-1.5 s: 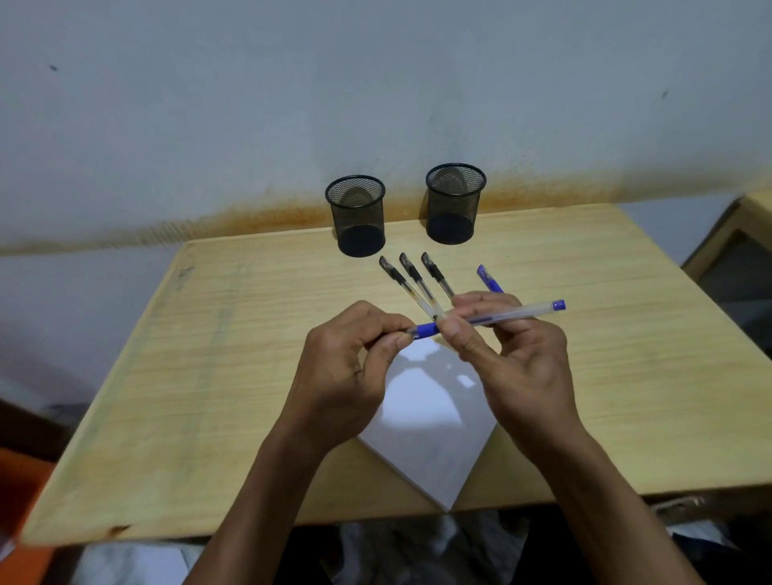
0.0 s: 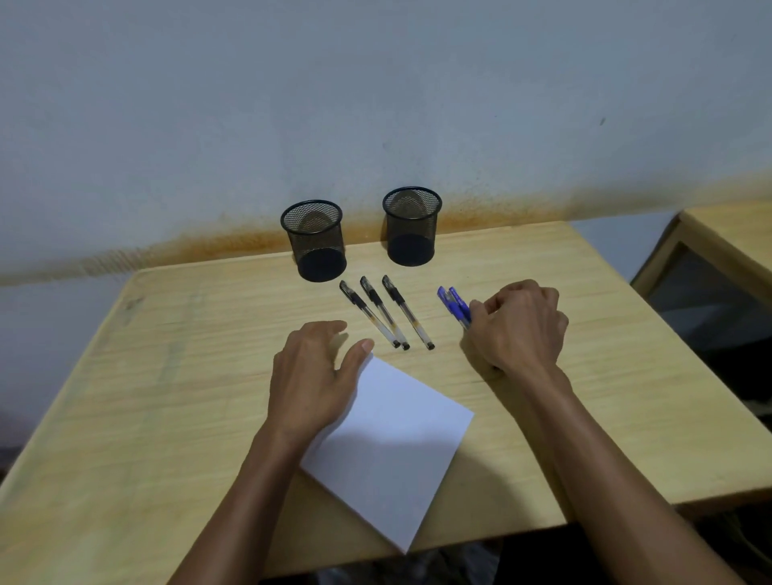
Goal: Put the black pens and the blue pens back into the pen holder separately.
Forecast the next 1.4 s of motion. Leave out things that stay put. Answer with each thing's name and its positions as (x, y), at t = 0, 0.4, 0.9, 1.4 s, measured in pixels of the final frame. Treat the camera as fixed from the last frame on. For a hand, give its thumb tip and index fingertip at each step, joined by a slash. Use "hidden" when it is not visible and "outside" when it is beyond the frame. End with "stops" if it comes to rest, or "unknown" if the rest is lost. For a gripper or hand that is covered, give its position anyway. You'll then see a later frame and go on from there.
blue pen: (468, 314) (482, 326) (460, 281) (464, 139)
blue pen: (461, 317) (468, 329) (458, 283) (460, 144)
bunch of three black pens: (386, 314) (399, 317) (410, 271) (252, 144)
left hand: (366, 341)/(343, 325) (422, 309)/(377, 315) (407, 293)/(399, 286) (235, 110)/(268, 114)
right hand: (479, 301)/(483, 314) (459, 334)/(486, 319) (467, 309)/(473, 303) (467, 104)/(437, 120)

